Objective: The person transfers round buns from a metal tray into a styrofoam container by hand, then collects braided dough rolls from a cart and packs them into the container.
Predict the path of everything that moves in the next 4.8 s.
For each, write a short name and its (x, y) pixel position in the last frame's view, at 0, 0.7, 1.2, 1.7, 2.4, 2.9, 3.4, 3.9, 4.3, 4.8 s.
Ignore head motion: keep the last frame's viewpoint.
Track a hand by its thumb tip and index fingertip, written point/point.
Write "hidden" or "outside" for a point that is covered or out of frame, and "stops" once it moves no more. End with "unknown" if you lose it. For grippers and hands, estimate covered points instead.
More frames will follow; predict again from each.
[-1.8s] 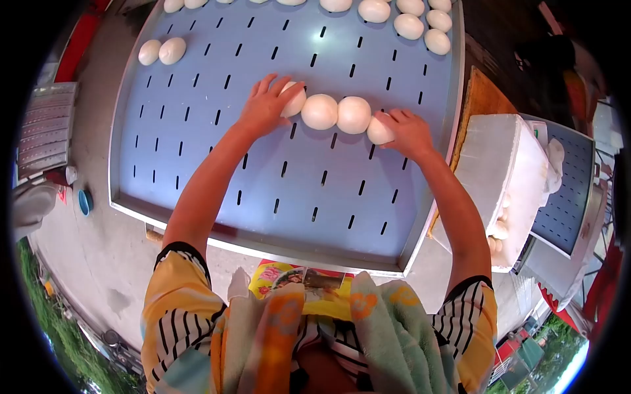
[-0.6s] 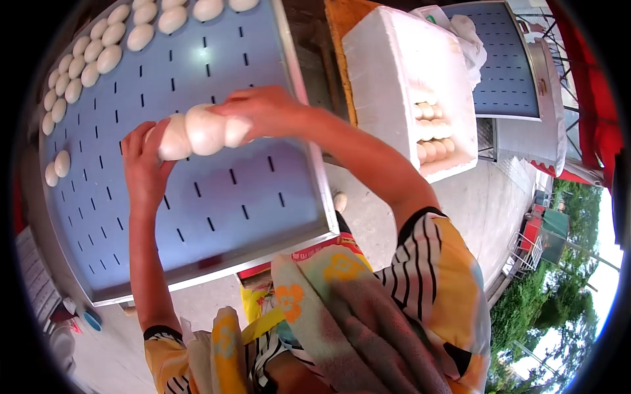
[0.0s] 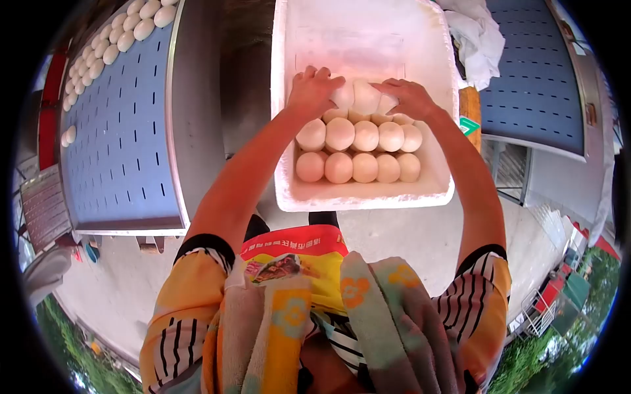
row of four white buns: (359, 96) (359, 109) stops
left hand: (330, 105)/(342, 81) (332, 110)/(349, 96) (316, 120)/(312, 110) (351, 135)/(329, 107) (98, 185)/(86, 164) (65, 159)/(57, 147) (69, 112)/(61, 104) (71, 106)/(68, 100) (77, 137)/(70, 125) (71, 140)/(67, 125)
right hand: (393, 112)/(372, 85) (392, 126)/(374, 101) (390, 129)/(377, 103) (383, 136)/(379, 104) (183, 100)/(177, 73) (82, 135)/(76, 121) (73, 103)/(67, 96) (71, 109)/(68, 102) (83, 127)/(77, 119) (82, 97)/(75, 96)

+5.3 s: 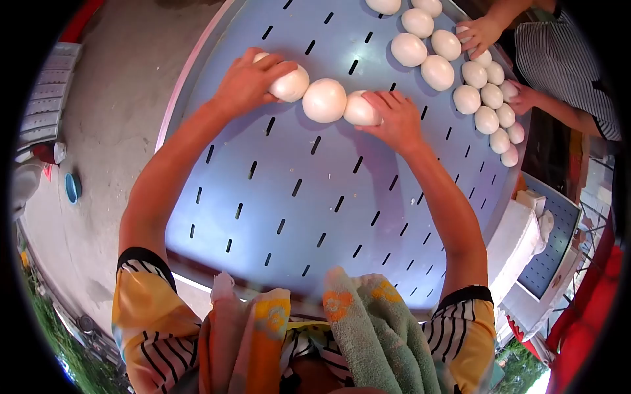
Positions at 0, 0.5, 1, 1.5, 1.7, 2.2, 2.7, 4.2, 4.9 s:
row of five white buns: (324, 100) (333, 148) (458, 337) (491, 324) (498, 316) (492, 305) (488, 300) hidden hidden
left hand: (272, 99)/(296, 67) (287, 137)/(314, 110) (439, 327)/(465, 321) (485, 327)/(499, 323) (495, 316)/(508, 312) (487, 306)/(497, 298) (476, 309)/(481, 295) (460, 309)/(472, 295) (406, 71)/(422, 45)
right hand: (361, 131)/(361, 88) (344, 167)/(342, 130) (450, 338)/(464, 324) (485, 334)/(497, 324) (495, 324)/(505, 314) (492, 306)/(496, 299) (485, 307)/(489, 298) (489, 294)/(502, 280) (476, 130)/(490, 103)

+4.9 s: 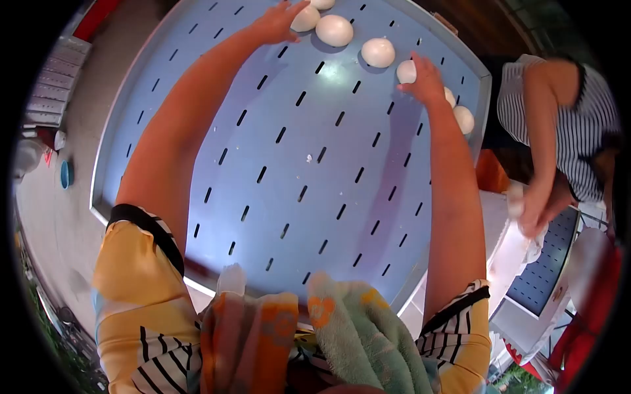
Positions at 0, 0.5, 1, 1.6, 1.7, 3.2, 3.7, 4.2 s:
row of five white buns: (356, 41) (354, 41) (341, 61) (318, 227) (313, 232) (300, 223) (327, 231) (329, 236)
left hand: (296, 33)/(304, 6) (317, 41)/(339, 12) (314, 61)/(336, 39) (286, 235)/(306, 214) (286, 248)/(299, 218) (288, 236)/(290, 214) (290, 247)/(298, 214) (294, 240)/(308, 214)
right hand: (402, 86)/(411, 52) (377, 69)/(381, 31) (345, 82)/(353, 56) (334, 247)/(330, 211) (335, 258)/(331, 205) (346, 38)/(344, 15) (380, 245)/(385, 212) (357, 259)/(349, 224)

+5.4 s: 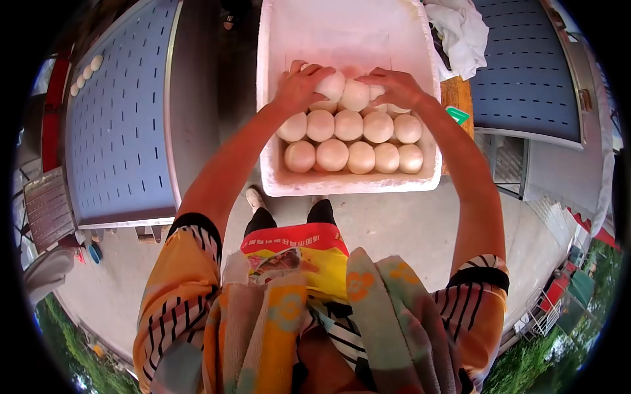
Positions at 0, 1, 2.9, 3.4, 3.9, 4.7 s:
row of four white buns: (85, 76) (85, 76) (82, 81) hidden hidden (95, 188)
left hand: (317, 97)/(331, 71) (340, 137)/(338, 100) (74, 98)/(67, 91) unknown
right hand: (375, 104)/(357, 80) (364, 121)/(359, 91) (88, 75)/(90, 55) unknown

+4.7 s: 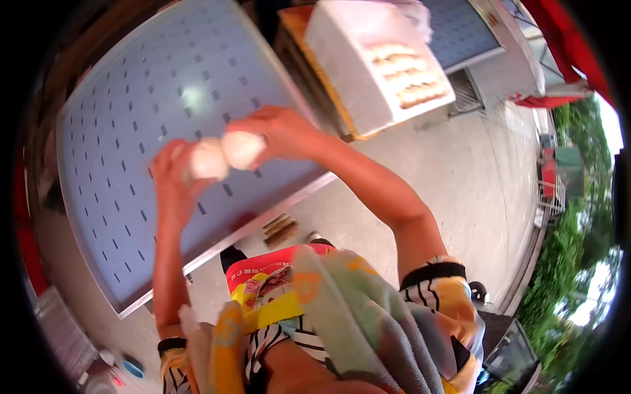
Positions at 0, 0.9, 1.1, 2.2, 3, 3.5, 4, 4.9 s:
row of four white buns: (226, 155) (436, 90) (423, 92) (418, 94) stops
left hand: (214, 177)/(204, 143) (430, 100)/(427, 82) (419, 101)/(414, 83) (428, 107)/(415, 89) (419, 160)/(405, 153) (317, 186)/(297, 173) (306, 163)/(297, 139) (279, 202)/(262, 182)
right hand: (263, 161)/(240, 128) (448, 99)/(441, 79) (432, 99)/(421, 82) (427, 99)/(417, 84) outside (459, 37)/(439, 27) (404, 135)/(398, 135) (295, 170)/(284, 170)

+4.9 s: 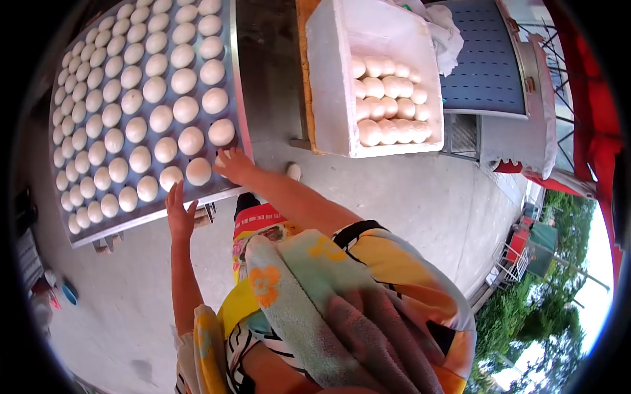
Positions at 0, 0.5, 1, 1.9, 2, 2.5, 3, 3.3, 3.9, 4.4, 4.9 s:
single white bun: (227, 163) (390, 118) (439, 132) (426, 132) (431, 133) stops
row of four white buns: (160, 183) (160, 183) (160, 183) (160, 183) (160, 183) (160, 183) (158, 185) (156, 185) (188, 173) (410, 105) (470, 124)
left hand: (194, 203)/(181, 181) (213, 178)/(205, 153) (270, 168)/(266, 141) (255, 194)/(243, 171) (245, 199)/(231, 178) (163, 204)/(145, 185) (132, 202)/(124, 182) (147, 205)/(136, 178) (179, 192)/(171, 161) (392, 115)/(399, 94) (456, 85)/(464, 53)
right hand: (225, 171)/(216, 167) (369, 134)/(385, 106) (429, 140)/(440, 123) (421, 136)/(425, 130) (421, 132)/(425, 124) (225, 183)/(210, 155) (200, 183)/(178, 166) (190, 189)/(165, 170) (215, 172)/(196, 157) (422, 118)/(413, 96) (538, 109)/(542, 82)

